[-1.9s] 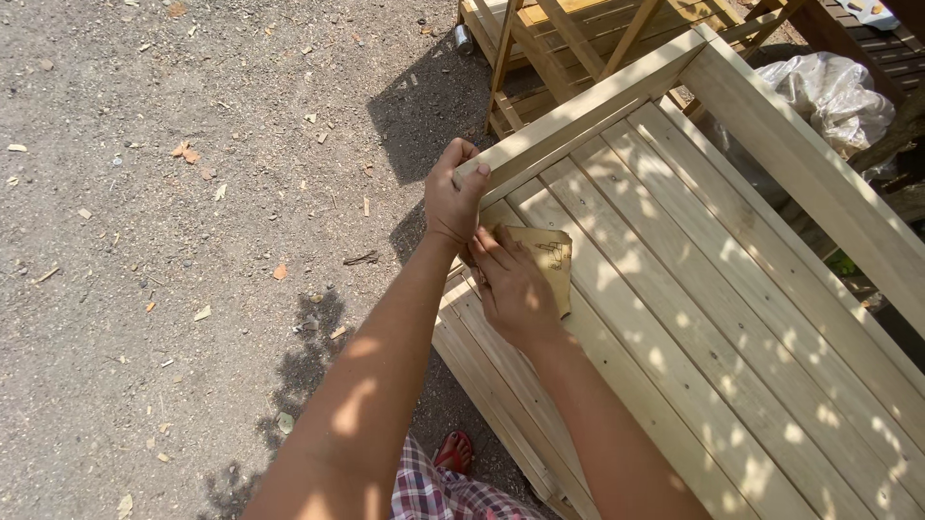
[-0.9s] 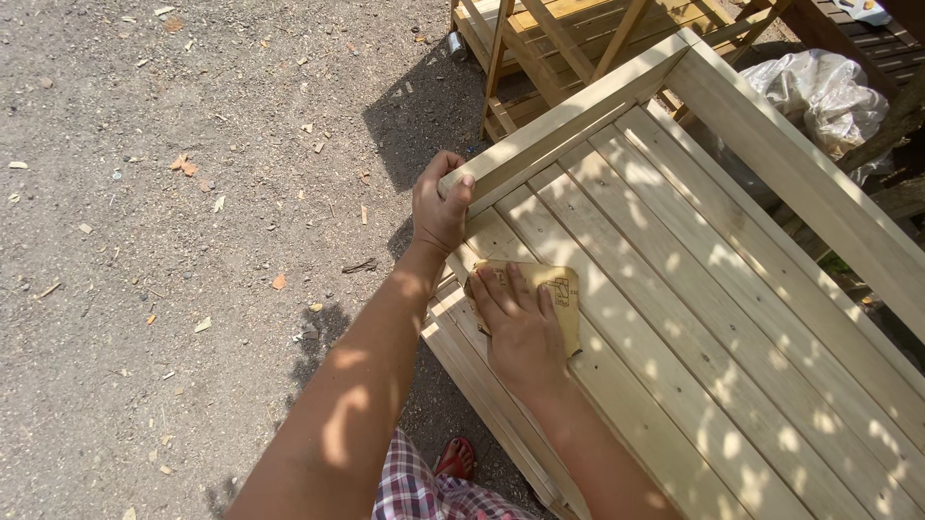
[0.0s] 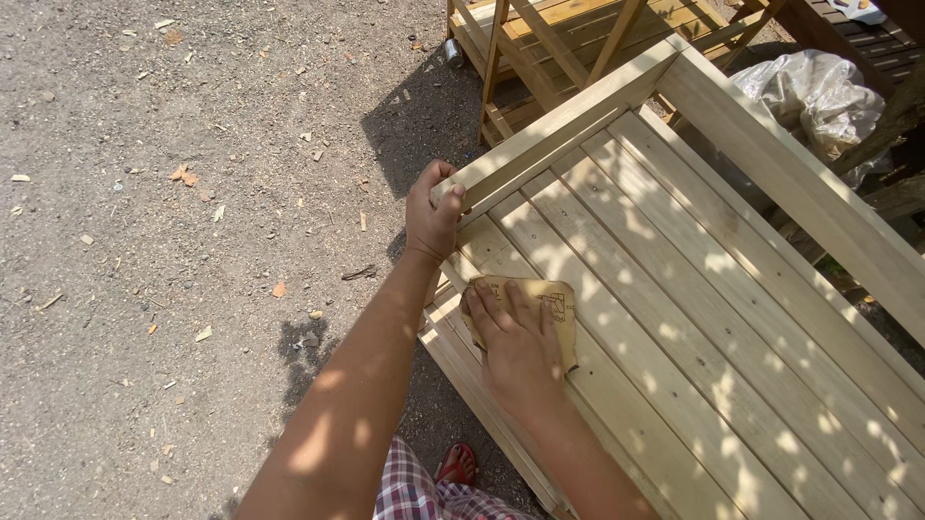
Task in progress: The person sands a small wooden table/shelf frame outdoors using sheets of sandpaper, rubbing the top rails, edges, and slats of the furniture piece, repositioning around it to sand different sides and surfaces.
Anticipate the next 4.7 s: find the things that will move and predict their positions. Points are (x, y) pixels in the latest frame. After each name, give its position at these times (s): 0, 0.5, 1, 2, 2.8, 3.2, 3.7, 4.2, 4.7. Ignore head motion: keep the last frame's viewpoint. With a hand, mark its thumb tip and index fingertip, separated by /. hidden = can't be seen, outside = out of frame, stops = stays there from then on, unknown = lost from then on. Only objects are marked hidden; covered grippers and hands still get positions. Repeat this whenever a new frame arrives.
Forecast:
tan sandpaper sheet: (526, 321) (523, 308) (517, 292) (508, 288) (507, 286) (528, 281) (520, 257) (515, 243) (524, 244)
right hand: (484, 331)/(465, 282) (470, 310)/(462, 264) (466, 304)/(461, 257) (463, 306)/(459, 261) (452, 290)/(454, 256) (471, 276)/(476, 244) (463, 265)/(463, 252) (457, 258)/(463, 243) (482, 257)/(478, 221)

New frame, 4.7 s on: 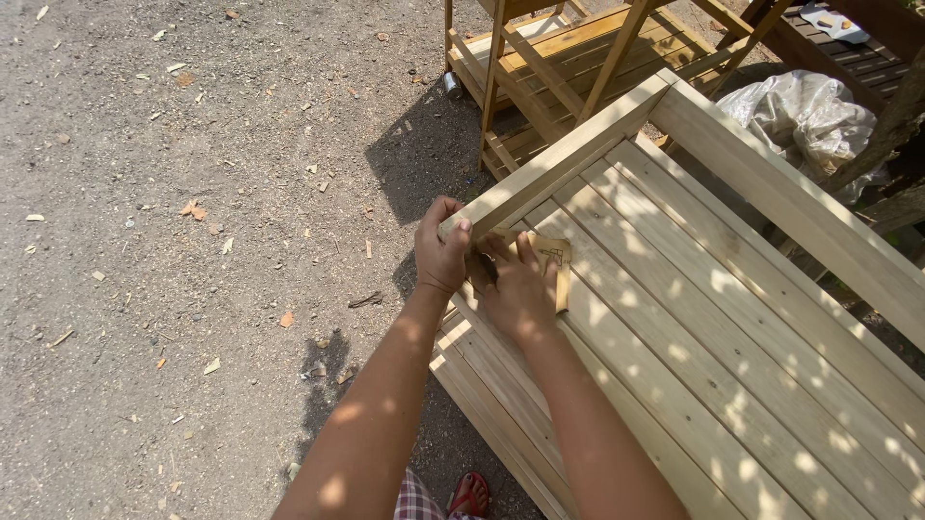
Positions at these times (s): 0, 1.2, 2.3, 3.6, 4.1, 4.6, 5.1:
tan sandpaper sheet: (529, 269) (534, 316) (617, 341) (590, 263) (585, 250) stops
left hand: (467, 220)/(464, 219) (467, 224)/(462, 221) (519, 289)/(491, 243) (517, 288)/(492, 244) (522, 267)/(497, 230) (522, 262)/(489, 225) (523, 257)/(486, 229)
right hand: (488, 283)/(482, 247) (475, 323)/(479, 281) (560, 335)/(566, 296) (538, 264)/(548, 224) (533, 251)/(543, 214) (532, 261)/(539, 224) (537, 276)/(529, 229)

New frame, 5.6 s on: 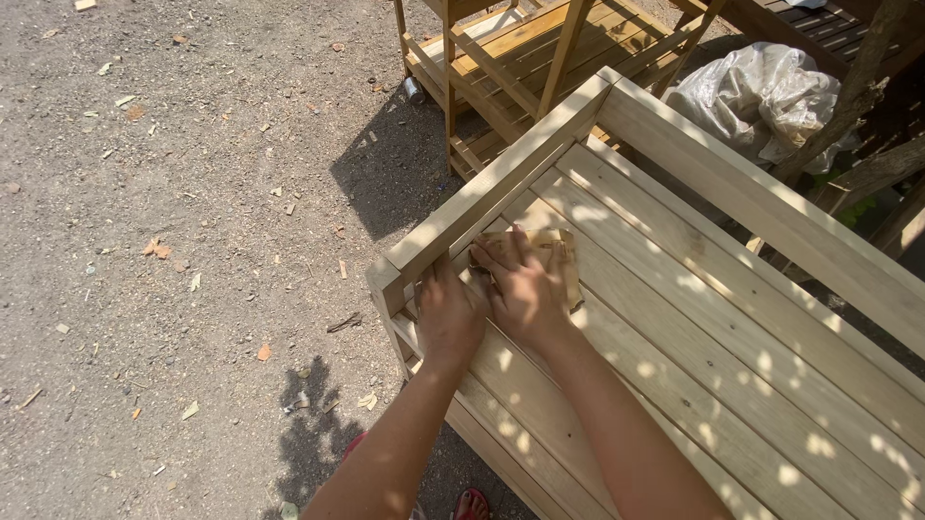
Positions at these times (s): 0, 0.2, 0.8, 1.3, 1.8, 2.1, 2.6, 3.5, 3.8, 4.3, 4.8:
tan sandpaper sheet: (535, 269) (531, 274) (529, 275) (565, 302) (566, 262) (593, 268) (635, 345) (577, 253) (559, 227) stops
left hand: (466, 278)/(440, 246) (468, 275)/(453, 250) (466, 278)/(450, 244) (483, 274)/(474, 249) (491, 280)/(477, 250) (492, 279)/(478, 250) (521, 259)/(498, 214) (509, 264)/(486, 223) stops
right hand: (481, 277)/(473, 248) (483, 269)/(474, 230) (496, 290)/(475, 243) (522, 310)/(513, 274) (514, 270)/(519, 227) (529, 268)/(542, 219) (570, 344)/(579, 295) (520, 255)/(527, 221) (503, 231)/(508, 205) (506, 238)/(514, 215) (501, 228)/(507, 215)

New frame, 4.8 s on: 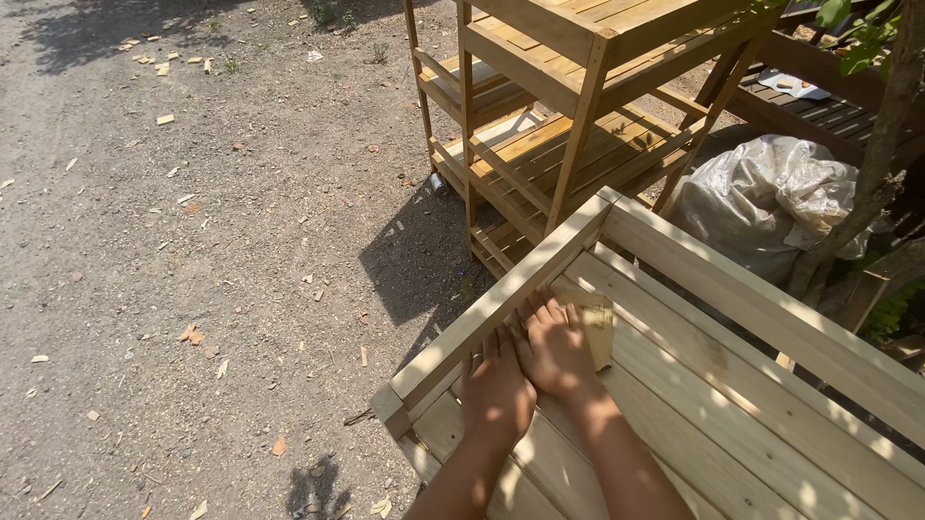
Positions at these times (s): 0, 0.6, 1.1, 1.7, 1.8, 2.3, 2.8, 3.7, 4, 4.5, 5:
tan sandpaper sheet: (574, 328) (594, 334) (600, 323) (599, 287) (601, 284) (599, 285) (599, 285) (606, 287) (608, 302) (606, 295) (603, 290)
left hand: (518, 365)/(500, 325) (531, 355)/(520, 322) (526, 366)/(523, 322) (526, 363)/(525, 325) (524, 365)/(521, 325) stops
right hand: (515, 330)/(521, 315) (533, 326)/(544, 296) (543, 316)/(554, 289) (543, 302)/(559, 273) (545, 284)/(558, 262) (548, 292)/(556, 282) (543, 288)/(547, 284) (551, 296)/(556, 265) (562, 304)/(567, 299) (562, 293)/(566, 269) (548, 290)/(554, 271)

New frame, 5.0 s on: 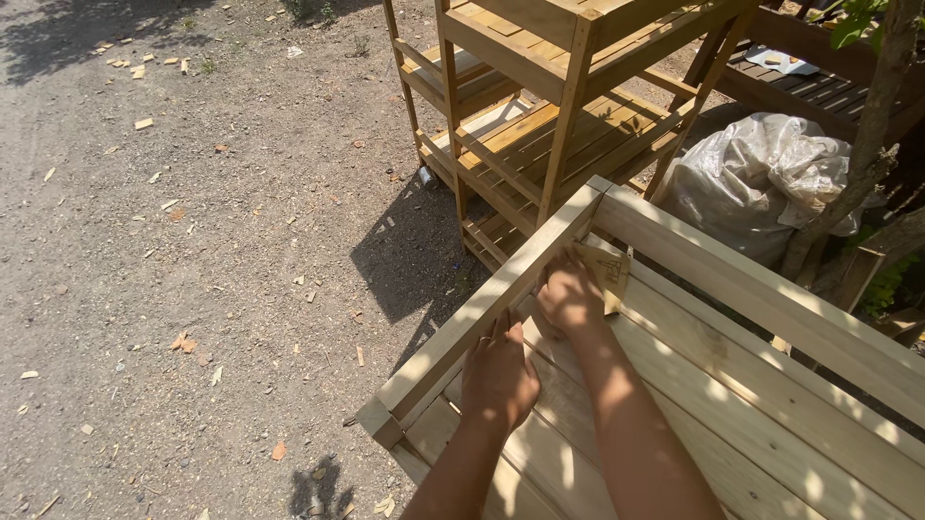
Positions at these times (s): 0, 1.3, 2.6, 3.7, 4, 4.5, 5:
tan sandpaper sheet: (597, 277) (583, 308) (569, 301) (539, 352) (527, 323) (526, 349) (588, 500)
left hand: (521, 359)/(512, 311) (521, 350)/(510, 303) (478, 368)/(471, 340) (475, 368)/(468, 341) (470, 363)/(465, 339) (466, 362)/(468, 335) (466, 359)/(460, 338)
right hand: (540, 280)/(546, 260) (532, 310)/(536, 282) (508, 312)/(519, 287) (487, 396)/(479, 335) (475, 369)/(471, 324) (468, 394)/(470, 340) outside/(526, 474)

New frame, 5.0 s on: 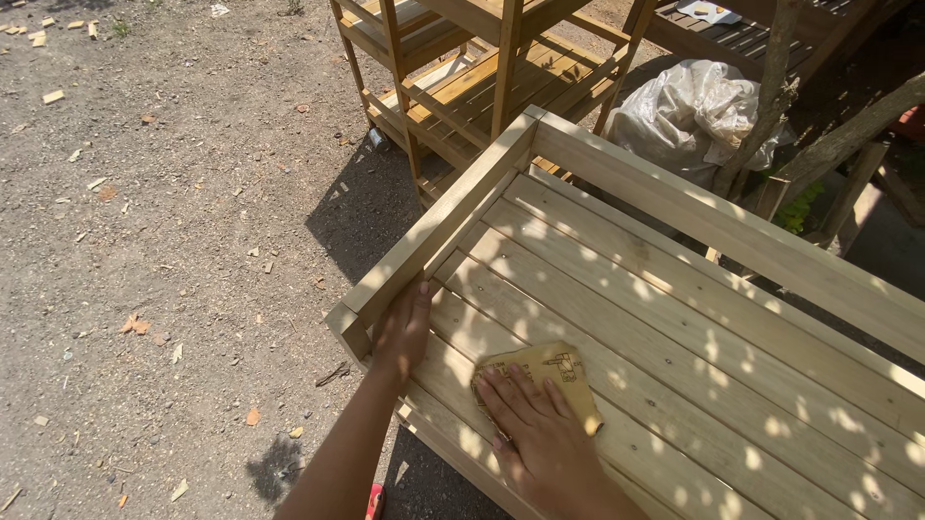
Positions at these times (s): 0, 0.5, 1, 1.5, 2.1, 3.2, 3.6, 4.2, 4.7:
tan sandpaper sheet: (538, 390) (497, 324) (564, 287) (567, 311) (537, 270) (536, 238) (582, 336) (597, 337) (594, 245)
left hand: (423, 285)/(418, 273) (427, 289)/(418, 269) (480, 284)/(466, 246) (477, 284)/(468, 251) (481, 282)/(471, 251) (477, 284)/(469, 252) (476, 293)/(469, 255) (482, 277)/(474, 248) (527, 265)/(520, 229)
right hand: (496, 434)/(484, 377) (454, 365)/(455, 325) (516, 306)/(519, 261) (516, 323)/(519, 278) (484, 274)/(494, 241) (486, 240)/(496, 206) (528, 356)/(532, 309) (542, 354)/(543, 307) (542, 244)/(549, 215)

